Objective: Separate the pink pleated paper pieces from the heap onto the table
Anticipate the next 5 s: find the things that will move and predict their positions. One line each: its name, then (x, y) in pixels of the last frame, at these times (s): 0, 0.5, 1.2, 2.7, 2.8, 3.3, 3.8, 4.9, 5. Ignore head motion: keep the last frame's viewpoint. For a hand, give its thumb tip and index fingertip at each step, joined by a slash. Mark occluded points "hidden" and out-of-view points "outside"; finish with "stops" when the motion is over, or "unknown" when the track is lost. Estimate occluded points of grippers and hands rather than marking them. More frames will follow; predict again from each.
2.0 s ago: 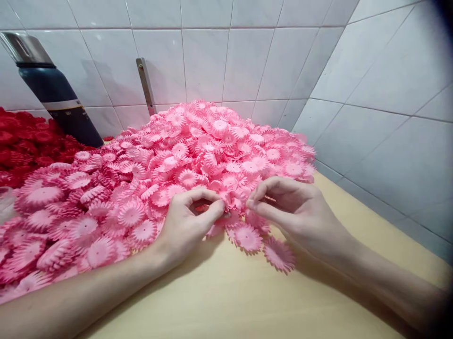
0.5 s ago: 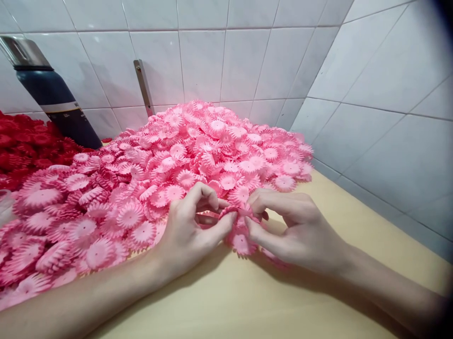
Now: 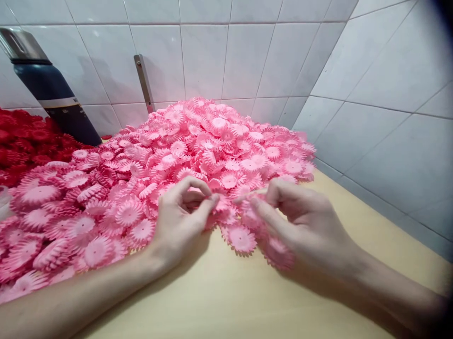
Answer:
stack of pink pleated paper pieces: (220, 206) (218, 202) (235, 216) (236, 209) (236, 209) (235, 203) (234, 210) (238, 211) (239, 212)
left hand: (222, 199)/(213, 200) (214, 195)/(215, 190) (240, 213)/(238, 217) (244, 234)/(241, 197) (244, 234)/(241, 197) (232, 208)/(233, 192) (238, 222)/(239, 202) (243, 218)/(247, 222) (243, 219)/(246, 224)
right hand: (253, 204)/(275, 224) (249, 199)/(256, 189) (244, 214)/(265, 216) (245, 219)/(243, 213) (245, 221)/(242, 212) (255, 203)/(252, 204) (239, 218)/(245, 209) (244, 224)/(257, 209) (244, 223)/(257, 209)

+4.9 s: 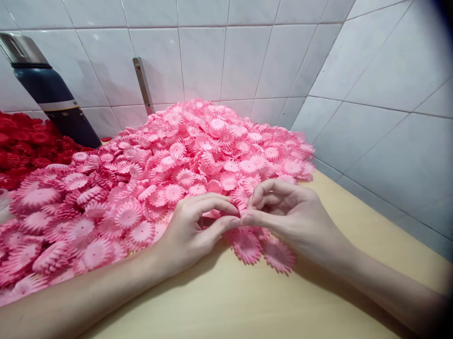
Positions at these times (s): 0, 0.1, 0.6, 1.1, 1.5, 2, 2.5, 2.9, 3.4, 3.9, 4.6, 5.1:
stack of pink pleated paper pieces: (236, 212) (237, 213) (236, 211) (235, 209) (235, 212) (232, 213) (234, 214) (238, 205) (236, 211) (259, 167) hidden hidden
stack of pink pleated paper pieces: hidden hidden hidden hidden hidden hidden hidden hidden hidden hidden (246, 207) (226, 200)
left hand: (241, 219)/(245, 223) (241, 220)/(244, 225) (234, 210)/(235, 215) (232, 209)/(234, 214) (236, 215)/(242, 219) (226, 207)/(231, 214) (234, 209)/(236, 215) (227, 203)/(229, 208) (226, 203)/(228, 207) (225, 200)/(232, 200) (244, 234)/(253, 216) (236, 210)/(226, 202)
right hand: (242, 224)/(255, 209) (242, 223)/(255, 210) (241, 217)/(253, 206) (238, 222)/(247, 206) (237, 219)/(240, 219) (236, 214)/(242, 225) (236, 218)/(243, 227) (243, 210)/(259, 219) (243, 215)/(257, 230) (279, 172)/(260, 172) (246, 212)/(244, 219) (262, 184)/(266, 159)

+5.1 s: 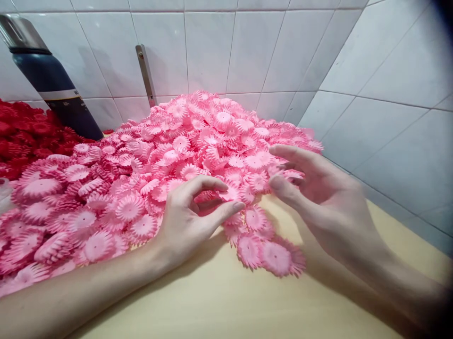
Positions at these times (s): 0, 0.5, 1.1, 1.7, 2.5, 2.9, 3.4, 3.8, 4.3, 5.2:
stack of pink pleated paper pieces: (230, 196) (239, 210) (238, 206) (241, 215) (235, 201) (239, 207) (241, 206) (241, 207) (241, 207) (243, 216)
left hand: (241, 206)/(231, 197) (246, 232)/(241, 204) (247, 224)/(241, 203) (254, 243)/(254, 209) (247, 219)/(237, 194) (246, 225)/(251, 198) (247, 226)/(250, 197) (249, 224)/(249, 197) (248, 228)/(249, 199) (244, 228)/(256, 208)
right hand: (269, 180)/(274, 154) (247, 216)/(246, 211) (255, 208)/(258, 205) (242, 212)/(247, 215) (262, 185)/(262, 179) (247, 212)/(250, 206) (248, 216)/(253, 207) (252, 205)/(257, 201) (247, 218)/(251, 210) (246, 218)/(250, 211)

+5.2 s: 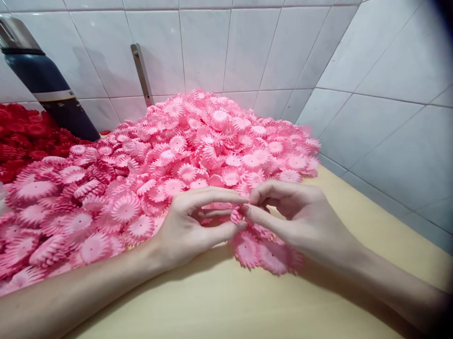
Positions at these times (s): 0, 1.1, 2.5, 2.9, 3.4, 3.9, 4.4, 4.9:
stack of pink pleated paper pieces: (239, 215) (236, 201) (241, 210) (239, 210) (239, 210) (236, 204) (238, 205) (238, 207)
left hand: (240, 227)/(251, 206) (242, 218)/(240, 190) (247, 230)/(253, 200) (248, 231)/(251, 201) (248, 228)/(248, 201) (244, 223)/(245, 193) (245, 227)/(244, 195) (248, 229)/(249, 198)
right hand: (242, 216)/(246, 209) (251, 196)/(252, 190) (245, 213)/(249, 211) (244, 213)/(249, 210) (243, 215)/(248, 212) (248, 208)/(250, 210) (243, 216)/(246, 213) (244, 217)/(249, 214)

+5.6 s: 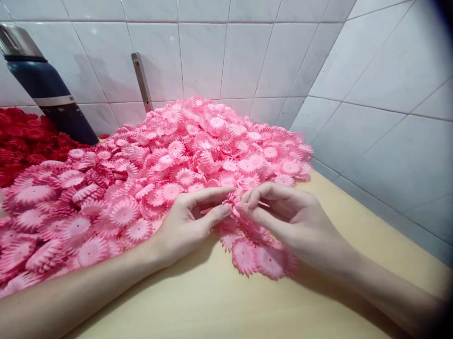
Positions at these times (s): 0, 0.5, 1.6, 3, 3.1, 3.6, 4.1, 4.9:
stack of pink pleated paper pieces: (234, 201) (227, 202) (237, 212) (230, 199) (234, 202) (234, 208) stops
left hand: (236, 209)/(237, 189) (221, 200)/(220, 193) (239, 217)/(243, 222) (225, 198)/(227, 206) (227, 202)/(232, 210) (235, 210)/(239, 215) (233, 209)/(234, 216) (231, 206)/(230, 212)
right hand: (245, 209)/(250, 212) (243, 210)/(245, 218) (237, 232)/(255, 214) (246, 202)/(252, 195) (241, 214)/(246, 209) (237, 217)/(242, 208) (242, 210)/(248, 207) (248, 204)/(254, 208)

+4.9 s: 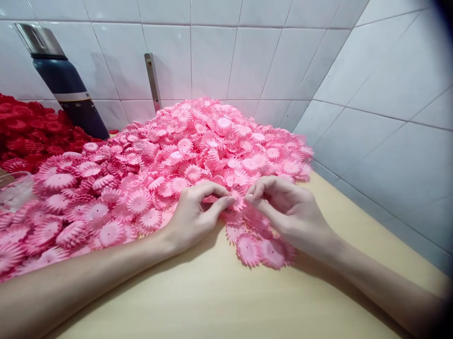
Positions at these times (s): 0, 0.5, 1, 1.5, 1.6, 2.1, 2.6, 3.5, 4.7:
stack of pink pleated paper pieces: (238, 200) (238, 202) (239, 197) (237, 199) (239, 200) (231, 198) (232, 191) (240, 204) (207, 164)
left hand: (235, 199)/(234, 204) (236, 202)/(241, 206) (232, 197)/(234, 203) (232, 204)/(235, 200) (233, 206)/(237, 204) (225, 204)/(221, 203) (220, 194)/(206, 202) (237, 202)/(242, 205) (211, 175)/(204, 150)
right hand: (250, 197)/(256, 201) (241, 211)/(243, 200) (251, 198)/(256, 191) (252, 201)/(244, 199) (247, 203)/(242, 201) (243, 199)/(257, 211) (253, 183)/(271, 196) (246, 203)/(255, 200) (215, 169)/(209, 167)

